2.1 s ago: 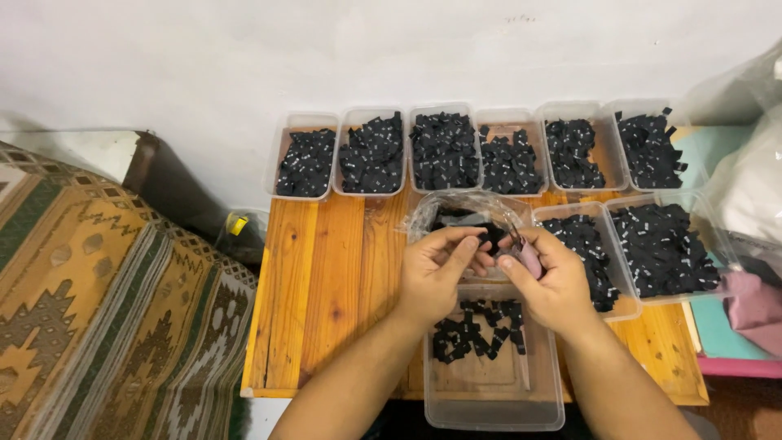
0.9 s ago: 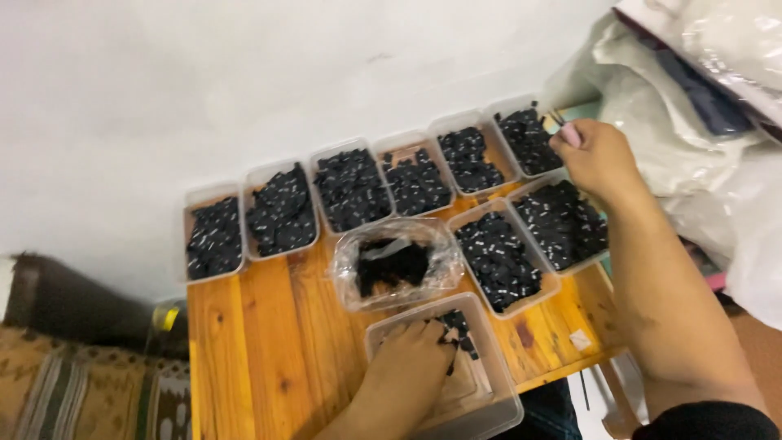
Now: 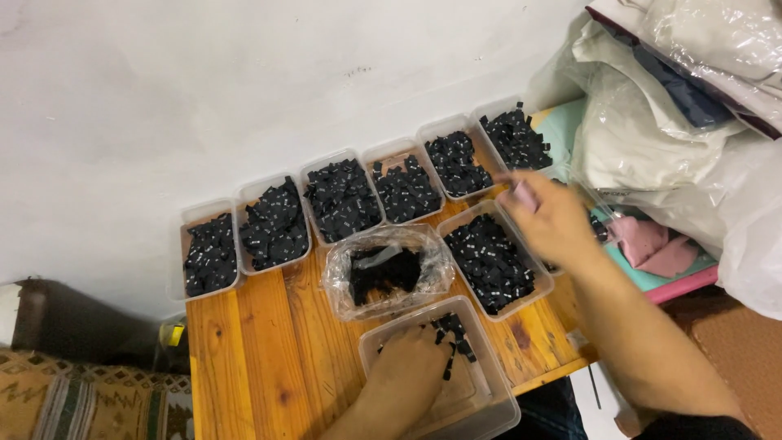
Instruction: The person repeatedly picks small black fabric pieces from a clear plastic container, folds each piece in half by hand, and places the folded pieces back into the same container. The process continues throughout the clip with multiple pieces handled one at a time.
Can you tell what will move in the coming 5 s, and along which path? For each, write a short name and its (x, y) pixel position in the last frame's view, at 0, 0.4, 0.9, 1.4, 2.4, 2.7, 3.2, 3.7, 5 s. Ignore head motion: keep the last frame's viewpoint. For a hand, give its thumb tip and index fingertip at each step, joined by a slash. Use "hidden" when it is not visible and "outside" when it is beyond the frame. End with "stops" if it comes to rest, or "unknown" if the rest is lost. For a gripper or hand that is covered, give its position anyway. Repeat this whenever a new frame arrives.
pink thread snips: (523, 194) (461, 272) (451, 274) (463, 265) (466, 276) (467, 274) (471, 265) (445, 248) (447, 258)
left hand: (426, 380)/(439, 362) (427, 361)/(435, 349) (431, 352)/(441, 340) (431, 360)/(438, 351) (423, 372)/(423, 376) (428, 369)/(443, 371) (419, 330)/(435, 315) (399, 269)/(394, 256) (397, 266)/(389, 250)
right hand: (502, 198)/(493, 183) (437, 279)/(426, 258) (430, 278)/(417, 267) (442, 268)/(421, 266) (442, 285)/(428, 277) (442, 286)/(429, 278) (441, 264)/(427, 261) (419, 262)/(415, 247) (421, 254)/(409, 251)

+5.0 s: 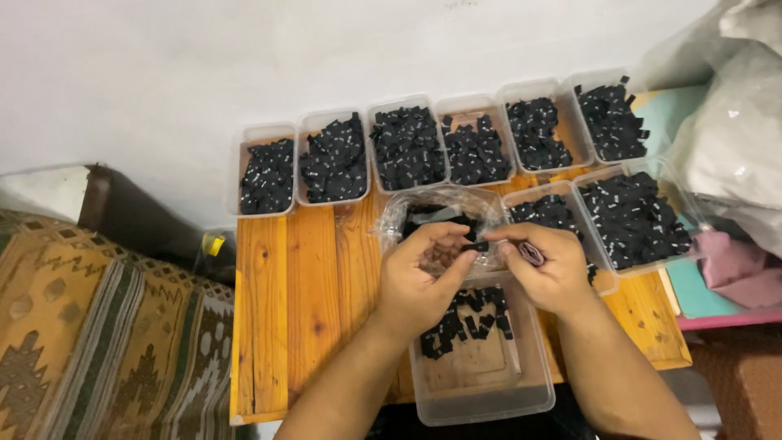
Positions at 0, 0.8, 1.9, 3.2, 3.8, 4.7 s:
pink thread snips: (530, 253) (503, 256) (515, 264) (507, 260) (514, 254) (502, 247)
small black fabric label: (478, 246) (464, 244) (474, 251) (466, 244) (469, 252) (462, 241)
left hand: (475, 251)/(470, 231) (460, 248)/(456, 232) (468, 251)/(466, 237) (462, 245)/(452, 216) (472, 260)/(460, 221) (460, 243)/(460, 232)
right hand: (499, 241)/(486, 235) (472, 247)/(467, 238) (486, 256)/(480, 248) (480, 255)/(475, 251) (477, 249)/(475, 245) (492, 254)/(480, 234)

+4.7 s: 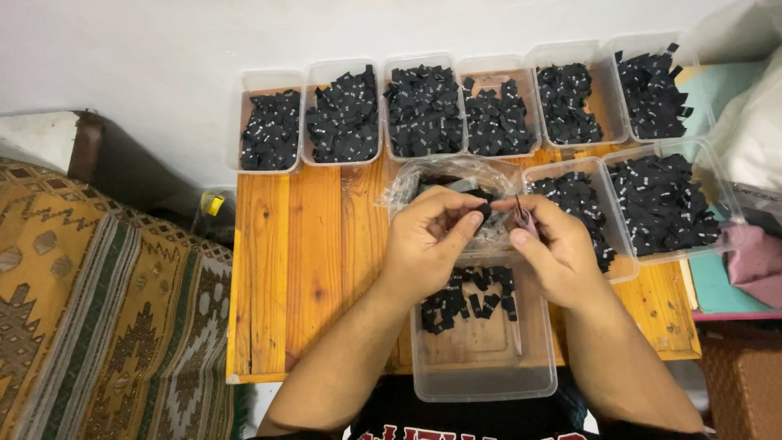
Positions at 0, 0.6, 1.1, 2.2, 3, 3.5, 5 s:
pink thread snips: (524, 221) (520, 231) (512, 236) (516, 238) (516, 242) (526, 233) (647, 187)
small black fabric label: (484, 211) (484, 211) (491, 222) (492, 222) (493, 227) (495, 218) hidden
left hand: (481, 214)/(482, 202) (477, 210)/(478, 203) (478, 215)/(478, 209) (479, 215)/(482, 214) (484, 218)/(486, 223) (479, 222)/(487, 213) (457, 306)/(460, 320)
right hand: (513, 228)/(501, 207) (507, 231)/(501, 222) (497, 231)/(492, 229) (504, 230)/(496, 232) (501, 231)/(496, 235) (509, 227)/(505, 228) (619, 182)/(613, 162)

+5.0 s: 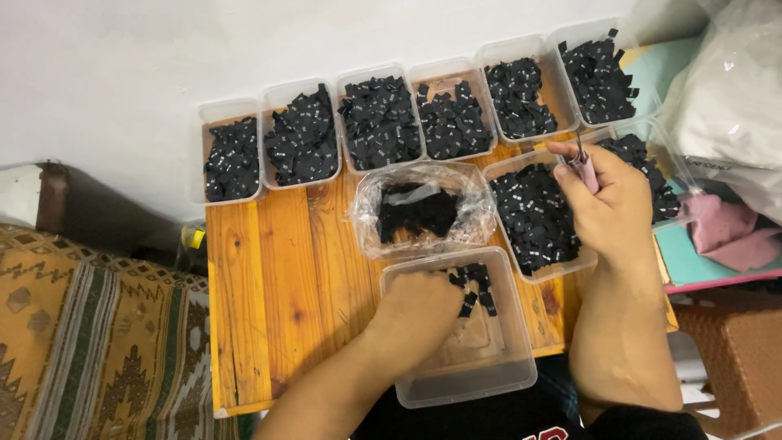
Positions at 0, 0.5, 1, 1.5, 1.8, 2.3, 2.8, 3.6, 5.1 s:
pink thread snips: (586, 170) (642, 154) (512, 221) (502, 223) (505, 221) (643, 103) (610, 200) (589, 197) (459, 276)
narrow clear tub of black labels: (540, 215) (540, 215) (540, 215) (540, 215) (540, 215) (540, 215) (540, 215) (535, 202) (513, 201)
wide clear tub of black labels: (638, 169) (638, 169) (638, 169) (638, 169) (638, 169) (638, 169) (638, 169) (627, 176) (600, 194)
left hand: (425, 308)/(430, 322) (461, 298)/(473, 298) (434, 234)/(436, 222) (426, 228)/(429, 218) (417, 222)/(422, 214) (433, 235)/(437, 230) (433, 228)/(439, 229) (429, 228)/(430, 222) (393, 218)/(394, 211)
right hand: (561, 168)/(552, 149) (609, 148)/(587, 138) (474, 229)/(471, 217) (465, 228)/(464, 225) (471, 223)/(472, 220) (619, 99)/(647, 129) (587, 208)/(603, 197) (578, 195)/(584, 214) (436, 295)/(430, 290)

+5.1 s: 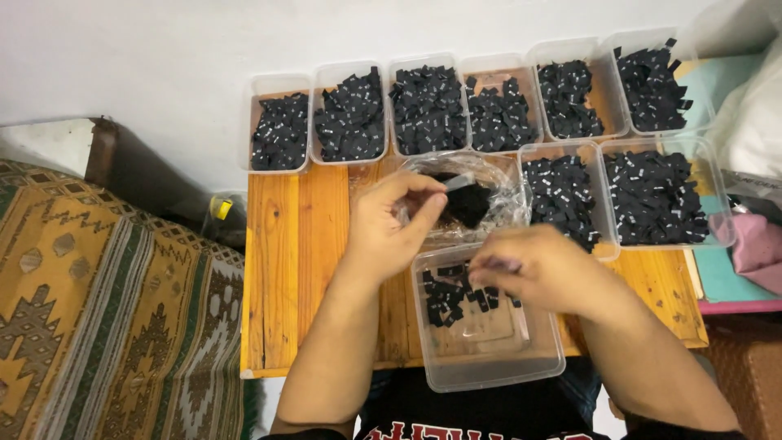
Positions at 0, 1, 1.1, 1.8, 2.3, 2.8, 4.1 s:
pink thread snips: (501, 264) (521, 209) (519, 208) (528, 204) (524, 210) (503, 215) (502, 222)
left hand: (446, 198)/(448, 191) (454, 202)/(452, 189) (454, 203)/(452, 188) (465, 213)/(465, 203) (479, 212)/(481, 200) (454, 197)/(457, 183) (467, 204)/(467, 200)
right hand: (476, 280)/(470, 275) (486, 211)/(492, 220) (486, 218)/(486, 208) (494, 203)/(488, 196) (488, 212)/(487, 206) (481, 226)/(478, 205) (486, 219)/(478, 224)

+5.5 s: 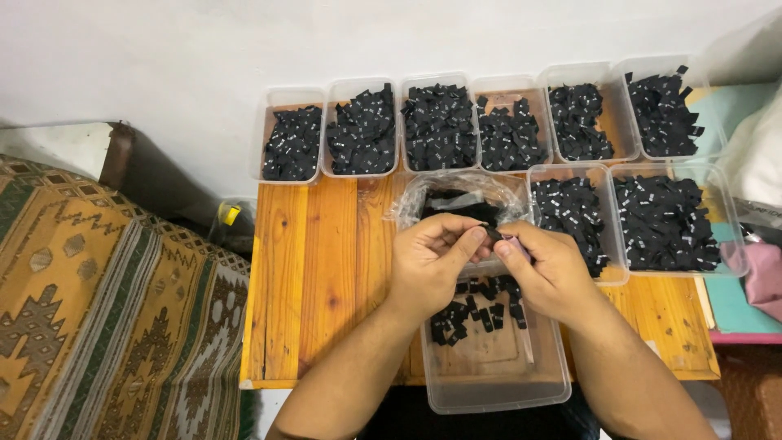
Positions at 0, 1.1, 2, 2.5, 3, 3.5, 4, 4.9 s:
pink thread snips: (514, 244) (517, 248) (520, 248) (519, 249) (528, 237) (530, 234) (527, 234) (517, 245)
small black fabric label: (492, 233) (494, 236) (495, 237) (492, 237) (484, 223) (475, 221) (478, 225) (485, 228)
left hand: (482, 228)/(483, 224) (486, 234)/(487, 230) (487, 234)/(489, 232) (483, 235)/(487, 235) (476, 225)/(479, 216) (468, 224)/(467, 203) (473, 228)/(459, 227) (476, 229)/(478, 220)
right hand: (500, 240)/(493, 245) (498, 240)/(489, 247) (501, 241)/(491, 248) (501, 244)/(489, 252) (512, 231)/(506, 234) (515, 227)/(507, 229) (513, 228)/(503, 229) (498, 237)/(491, 240)

